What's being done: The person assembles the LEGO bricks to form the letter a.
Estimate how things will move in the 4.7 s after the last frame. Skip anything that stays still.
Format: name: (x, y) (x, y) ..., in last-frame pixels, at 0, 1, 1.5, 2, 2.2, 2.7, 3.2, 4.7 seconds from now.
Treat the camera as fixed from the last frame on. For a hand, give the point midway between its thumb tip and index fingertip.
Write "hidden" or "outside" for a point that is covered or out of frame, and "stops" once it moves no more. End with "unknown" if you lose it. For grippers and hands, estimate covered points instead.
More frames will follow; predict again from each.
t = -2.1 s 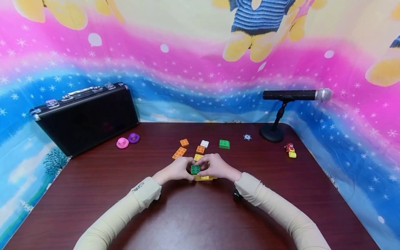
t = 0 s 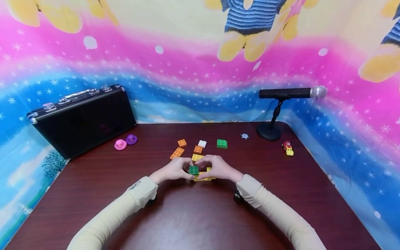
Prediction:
small square orange brick: (182, 142) (182, 142) (182, 142) (182, 142) (182, 142) (183, 143) (188, 142) (212, 169)
left hand: (191, 174) (191, 174) (191, 174) (187, 152) (182, 141) (181, 142) (186, 143) (209, 171)
right hand: (194, 170) (209, 174) stops

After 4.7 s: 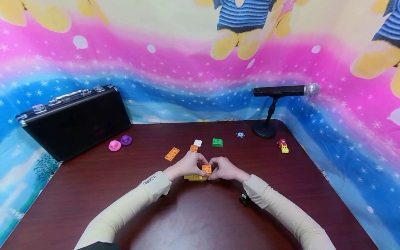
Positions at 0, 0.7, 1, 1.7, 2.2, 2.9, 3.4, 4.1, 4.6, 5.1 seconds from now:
left hand: (205, 171) (205, 171) (205, 171) (205, 171) (192, 172) (188, 173) (188, 149) (190, 149) (187, 149) (186, 156)

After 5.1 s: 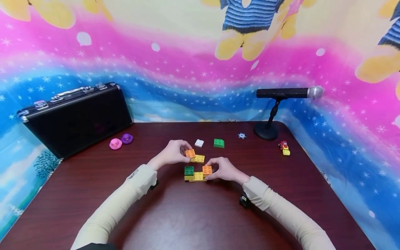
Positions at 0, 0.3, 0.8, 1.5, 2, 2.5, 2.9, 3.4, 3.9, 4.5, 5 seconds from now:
small square orange brick: (190, 153) (188, 166) stops
left hand: (188, 156) (186, 167) (187, 170) stops
right hand: (201, 173) (201, 173) (201, 173) (202, 174) (201, 174) (202, 174) (201, 174) (204, 170) (200, 149) (199, 143) (197, 145)

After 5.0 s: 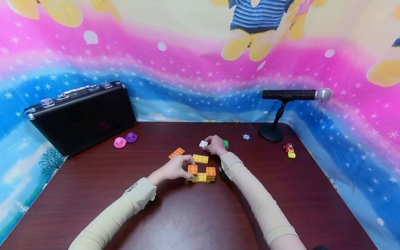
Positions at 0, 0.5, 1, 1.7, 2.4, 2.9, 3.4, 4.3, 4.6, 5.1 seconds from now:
small square white brick: (204, 144) (212, 146) (211, 168) stops
left hand: (191, 172) (192, 172) (192, 171) (191, 172) (191, 172) (192, 172) (191, 172) (189, 169) (175, 153) (172, 154)
right hand: (201, 145) (208, 147) (207, 169) stops

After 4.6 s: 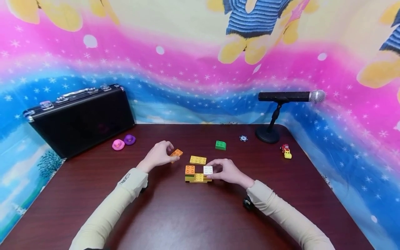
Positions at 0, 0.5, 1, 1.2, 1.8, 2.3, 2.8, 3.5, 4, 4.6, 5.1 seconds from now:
long flat orange brick: (176, 153) (176, 154) (198, 160) (199, 165) (198, 168) stops
left hand: (173, 154) (170, 156) (192, 162) (194, 167) (193, 169) stops

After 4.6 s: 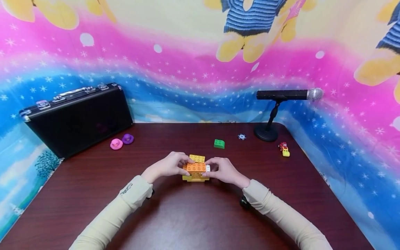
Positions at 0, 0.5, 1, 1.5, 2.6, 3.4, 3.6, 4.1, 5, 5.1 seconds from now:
left hand: (189, 169) (189, 169) (187, 170) (187, 169) (188, 170) (187, 161) (187, 158) (190, 158) (187, 161) (189, 163)

